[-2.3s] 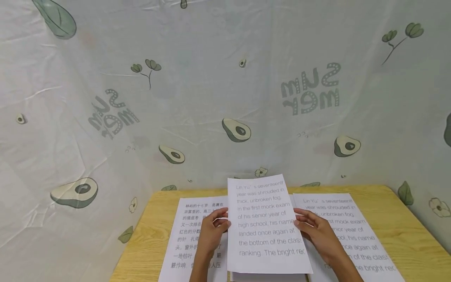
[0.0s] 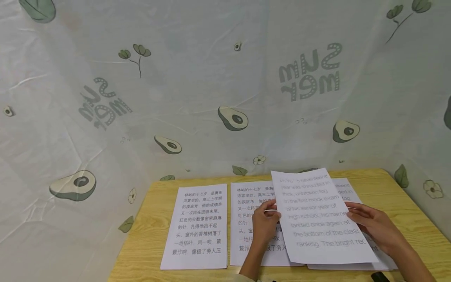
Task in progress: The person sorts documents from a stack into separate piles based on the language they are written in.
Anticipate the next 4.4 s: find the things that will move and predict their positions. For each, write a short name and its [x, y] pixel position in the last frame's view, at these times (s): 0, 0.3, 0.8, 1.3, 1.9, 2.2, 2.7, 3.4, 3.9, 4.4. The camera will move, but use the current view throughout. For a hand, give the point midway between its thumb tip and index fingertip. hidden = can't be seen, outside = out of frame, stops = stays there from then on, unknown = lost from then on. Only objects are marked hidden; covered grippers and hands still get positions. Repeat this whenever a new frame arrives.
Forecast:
white sheet with English text: [319, 216] [326, 218] [335, 218] stops
left hand: [283, 207] [291, 207] [300, 207] [304, 208] [292, 204] [282, 205] [265, 206] [243, 206] [234, 208] [235, 209]

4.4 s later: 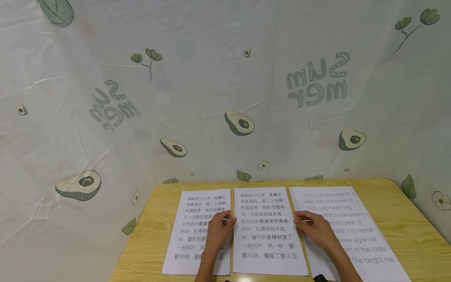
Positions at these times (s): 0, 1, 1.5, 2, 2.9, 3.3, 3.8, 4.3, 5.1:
white sheet with Chinese text: [266, 229] [266, 228] [266, 227] [267, 227] [266, 227] [268, 225] [269, 221] [268, 219] [269, 213]
right hand: [298, 216] [296, 221] [296, 220] [295, 219] [294, 219] [297, 217] [300, 213] [301, 210] [302, 203]

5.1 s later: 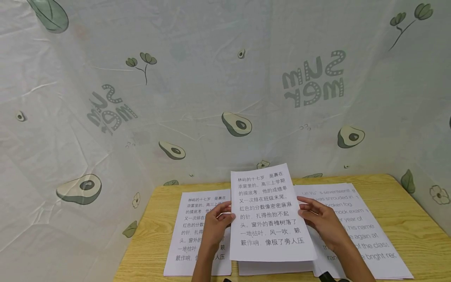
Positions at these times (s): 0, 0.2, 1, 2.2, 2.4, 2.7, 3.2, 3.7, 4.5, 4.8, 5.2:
white sheet with Chinese text: [268, 213] [268, 212] [252, 217] [218, 227] [213, 227] [208, 228] [203, 229] stops
left hand: [238, 208] [238, 207] [223, 211] [194, 220] [190, 220] [184, 222] [180, 223] [180, 224] [194, 218] [218, 215] [235, 214]
right hand: [302, 202] [302, 202] [287, 206] [252, 217] [247, 218] [241, 220] [235, 221] [234, 222] [259, 219] [281, 216] [296, 217]

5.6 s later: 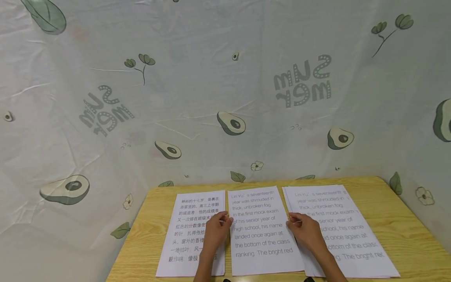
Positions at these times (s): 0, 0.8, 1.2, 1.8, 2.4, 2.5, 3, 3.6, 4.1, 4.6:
white sheet with English text: [262, 229] [262, 228] [263, 227] [267, 223] [292, 220] [296, 220] [315, 223] [329, 223] [333, 225] hidden
left hand: [234, 215] [237, 218] [236, 217] [238, 212] [260, 210] [263, 209] [281, 210] [295, 211] [301, 211] unknown
right hand: [292, 219] [290, 219] [290, 217] [296, 211] [322, 210] [327, 210] [345, 212] [358, 213] [363, 213] unknown

